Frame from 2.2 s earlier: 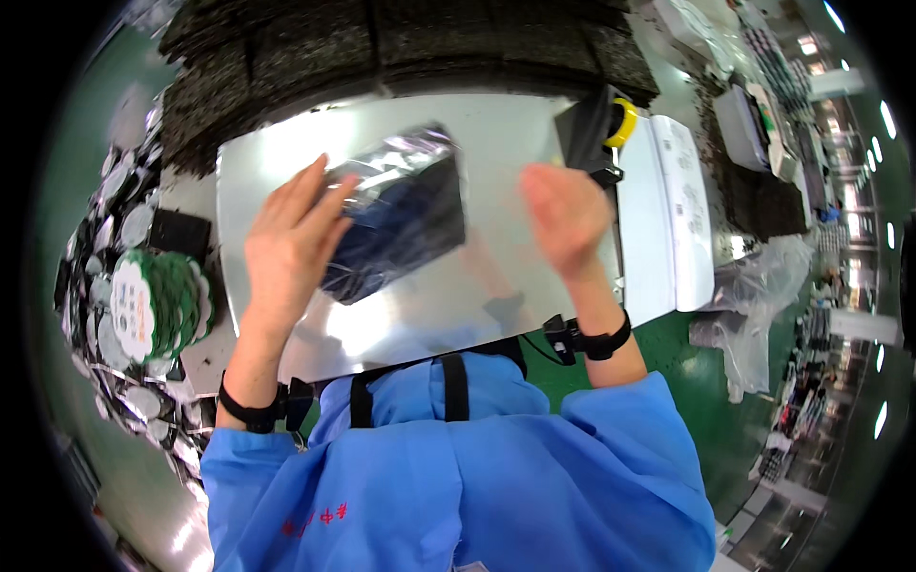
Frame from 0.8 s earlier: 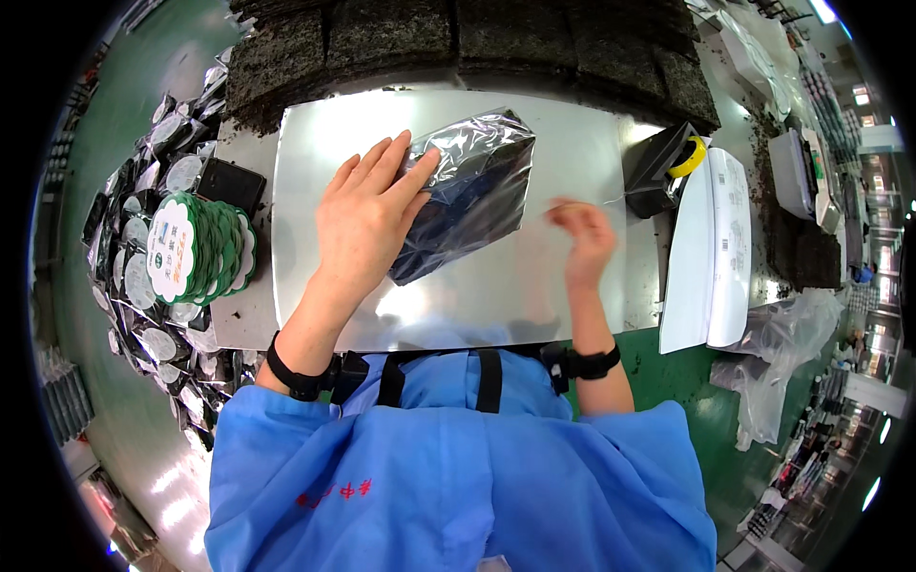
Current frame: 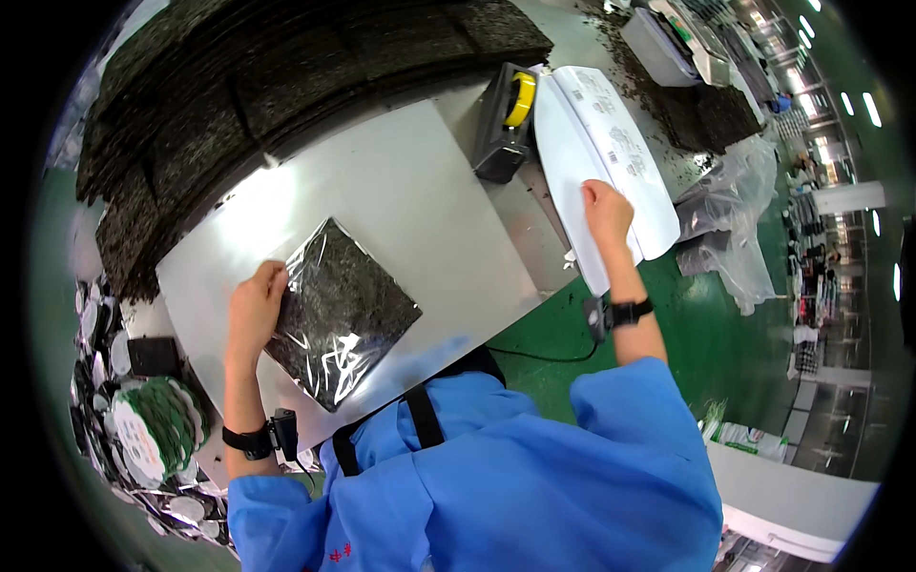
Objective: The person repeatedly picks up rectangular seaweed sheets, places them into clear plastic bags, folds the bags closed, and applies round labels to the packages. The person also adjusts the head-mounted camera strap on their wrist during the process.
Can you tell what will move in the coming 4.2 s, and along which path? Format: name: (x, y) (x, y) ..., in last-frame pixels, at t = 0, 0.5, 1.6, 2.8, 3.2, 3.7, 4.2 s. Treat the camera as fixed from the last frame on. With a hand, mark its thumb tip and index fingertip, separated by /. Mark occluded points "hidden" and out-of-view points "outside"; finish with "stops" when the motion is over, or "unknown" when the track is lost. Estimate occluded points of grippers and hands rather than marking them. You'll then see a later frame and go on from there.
plastic-wrapped seaweed package: (338, 312) (330, 318) (358, 304) (334, 272) hidden hidden hidden
round white label: hidden (626, 152) (341, 307) (328, 294) hidden hidden hidden
left hand: (280, 272)/(278, 266) (218, 302)/(202, 294) (270, 302)/(265, 281) (272, 338)/(219, 315) (257, 354)/(231, 326) (537, 289)/(523, 262) (531, 301)/(526, 285)
right hand: (582, 192)/(583, 193) (612, 171)/(612, 164) (402, 336)/(381, 299) (403, 267)/(401, 259) (448, 193)/(455, 173) (462, 169)/(465, 160) (437, 181)/(438, 180)

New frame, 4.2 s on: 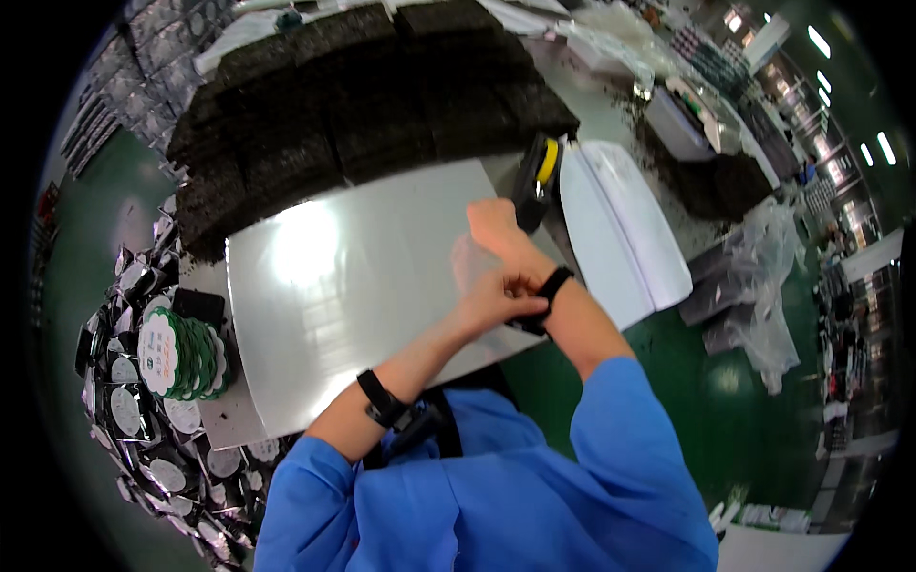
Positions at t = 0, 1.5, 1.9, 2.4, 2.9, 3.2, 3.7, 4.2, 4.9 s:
left hand: (543, 307)/(540, 297) (524, 308)/(528, 303) (528, 296)/(516, 281) (434, 228)/(424, 218) (386, 217)/(389, 201) (396, 230)/(404, 220) (429, 275)/(432, 266) (415, 225)/(419, 219) (408, 250)/(415, 242)
right hand: (476, 223)/(476, 223) (453, 237)/(460, 233) (453, 274)/(459, 272) (455, 219)/(458, 217) (338, 342)/(348, 333) (360, 351)/(362, 359) (350, 326)/(364, 339) (358, 358)/(369, 360) (342, 340)/(350, 332)

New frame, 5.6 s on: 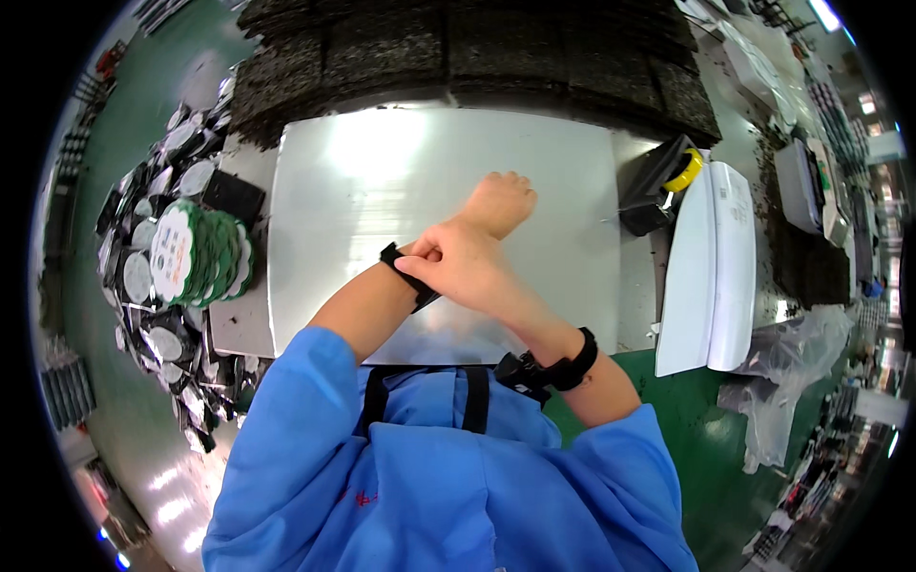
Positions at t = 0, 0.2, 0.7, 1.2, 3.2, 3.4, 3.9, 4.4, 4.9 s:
left hand: (511, 207)/(516, 205) (505, 209)/(511, 206) (486, 144)/(493, 139) (482, 151)/(490, 137) (616, 293)/(612, 250) (611, 300)/(612, 262) (501, 184)/(505, 149) (373, 153)/(376, 136) (383, 149)/(385, 134)
right hand: (403, 268)/(416, 265) (409, 248)/(422, 254) (450, 228)/(454, 225) (404, 286)/(410, 263) (581, 115)/(576, 113) (561, 123)/(562, 121) (679, 155)/(673, 153) (719, 132)/(717, 144) (713, 121)/(706, 124)

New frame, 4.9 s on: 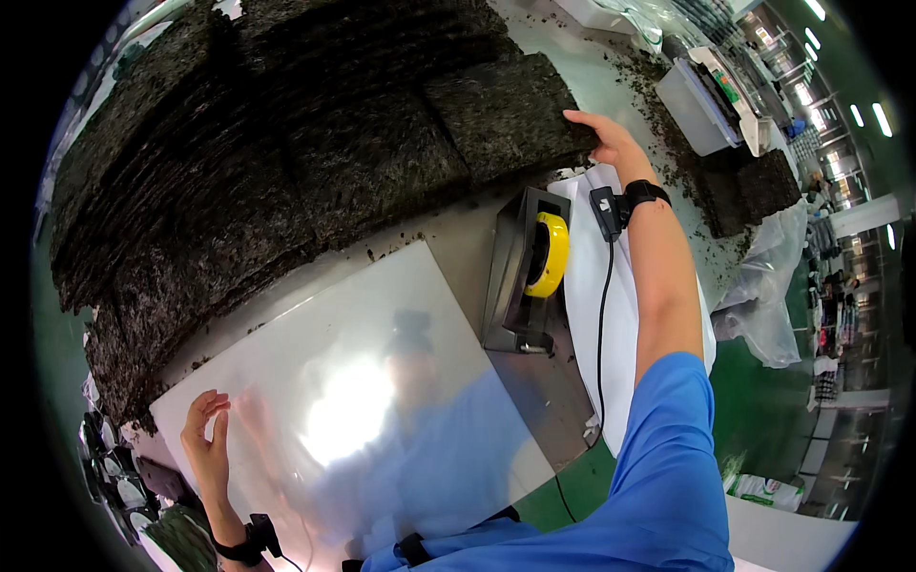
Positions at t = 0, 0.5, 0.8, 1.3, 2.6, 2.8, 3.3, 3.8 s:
square stack of seaweed sheets: (508, 114) (653, 183) (434, 413) (391, 455) (384, 430) (376, 429) (363, 437) (292, 484)
green-edged scalloped label card: (167, 566) (167, 566) (167, 566) (165, 559) (328, 453) (326, 454) (325, 459) hidden
left hand: (222, 413)/(214, 394) (210, 538)/(186, 521) outside (188, 561)/(183, 560) (305, 415)/(294, 407) (305, 413)/(295, 407) (276, 420)/(263, 402) (273, 473)/(226, 436)
right hand: (568, 110)/(562, 115) (727, 204)/(702, 189) (575, 355)/(547, 331) (512, 393)/(494, 376) (489, 395)/(477, 384) (482, 398)/(470, 385) (469, 406)/(455, 391) (359, 448)/(373, 409)

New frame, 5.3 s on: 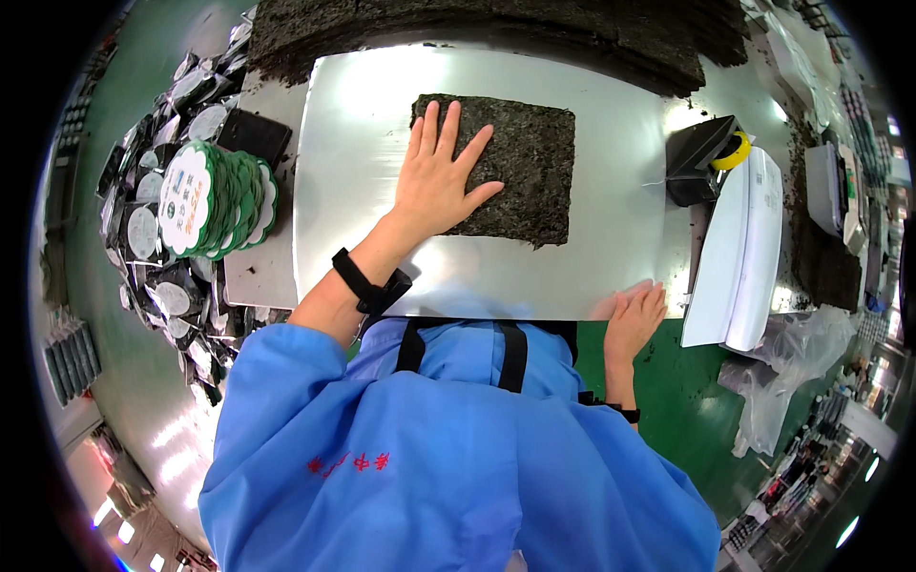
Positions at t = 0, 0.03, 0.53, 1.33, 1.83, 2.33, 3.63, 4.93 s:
clear plastic wrapping sheet: (482, 179) (482, 179) (482, 178) (450, 172) (449, 171) (451, 174) (442, 173) (431, 176)
right hand: (618, 294)/(648, 287) (619, 294)/(648, 287) (628, 292)/(644, 281) (505, 186)/(507, 140) (496, 189)/(487, 151) (463, 184)/(463, 136) (447, 199)/(448, 135) (453, 194)/(446, 147)

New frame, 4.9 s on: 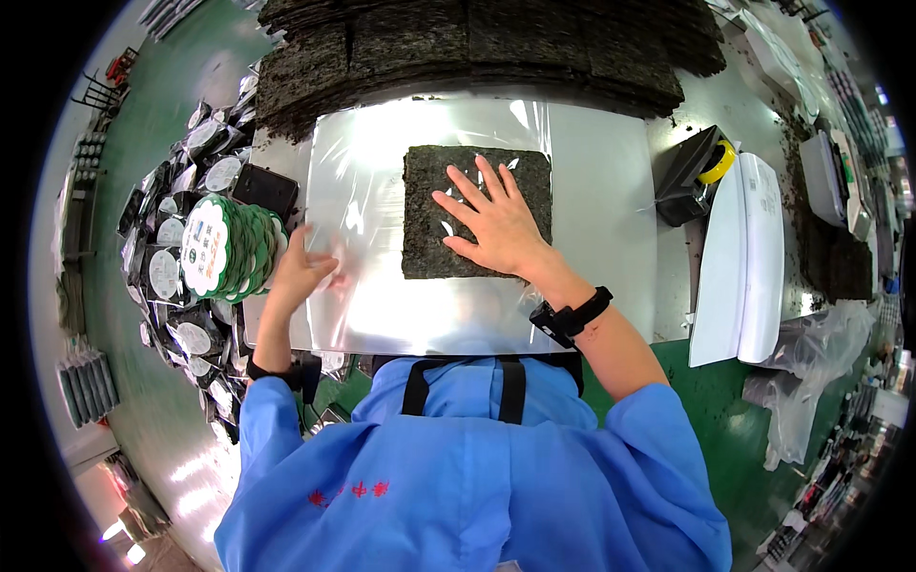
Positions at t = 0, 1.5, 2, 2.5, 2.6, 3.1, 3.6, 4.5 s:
square stack of seaweed sheets: (477, 212) (477, 212) (477, 212) (477, 212) (477, 212) (477, 212) (477, 212) (467, 233)
clear plastic wrapping sheet: (437, 222) (484, 217) (484, 216) (484, 215) (484, 215) (479, 222) (479, 221) (468, 238)
left hand: (327, 249)/(311, 225) (476, 256)/(482, 234) (469, 253)/(476, 235) (473, 255)/(479, 235) (475, 255)/(481, 235) (482, 256)/(482, 234) (483, 257)/(483, 233) (411, 264)/(399, 244)
right hand: (448, 238)/(437, 195) (670, 193)/(715, 213) (706, 213)/(704, 213) (709, 220)/(702, 218) (696, 234)/(692, 230) (542, 215)/(553, 227) (550, 209)/(567, 204) (513, 274)/(538, 240)

